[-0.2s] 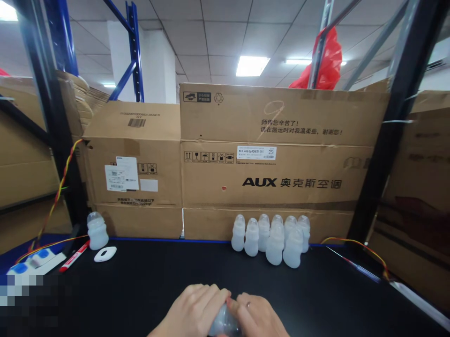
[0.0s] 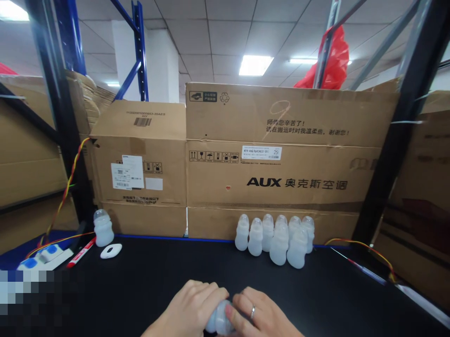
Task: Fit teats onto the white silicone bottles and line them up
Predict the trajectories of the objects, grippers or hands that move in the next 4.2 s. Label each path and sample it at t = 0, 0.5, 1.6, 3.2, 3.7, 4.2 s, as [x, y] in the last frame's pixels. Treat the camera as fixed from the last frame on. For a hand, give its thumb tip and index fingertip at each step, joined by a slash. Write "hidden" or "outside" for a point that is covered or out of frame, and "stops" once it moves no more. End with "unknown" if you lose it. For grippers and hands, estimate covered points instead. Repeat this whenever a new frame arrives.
white silicone bottle: [217, 318] [213, 306] [165, 253] hidden [200, 285] [213, 303]
clear dome bottle cap: [229, 320] [231, 305] [271, 274] [200, 255] [192, 256] [192, 256]
clear teat with screw collar: [234, 296] [224, 305] [179, 246] hidden hidden hidden
left hand: [224, 315]/[228, 301] [230, 308]/[225, 283] [179, 252]/[183, 247] unknown
right hand: [234, 321]/[226, 312] [227, 294]/[232, 308] [258, 274]/[265, 290] [198, 266]/[199, 254] [204, 266]/[212, 276] [216, 289]/[231, 295]

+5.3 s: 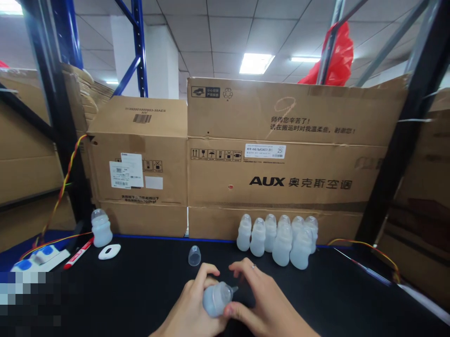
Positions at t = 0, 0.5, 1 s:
clear teat with screw collar: [226, 293] [223, 292] [227, 284]
left hand: [225, 314]/[218, 282] [225, 307]/[216, 296] [217, 298]/[219, 287]
right hand: [223, 314]/[224, 277] [232, 300]/[227, 297] [229, 289]/[229, 289]

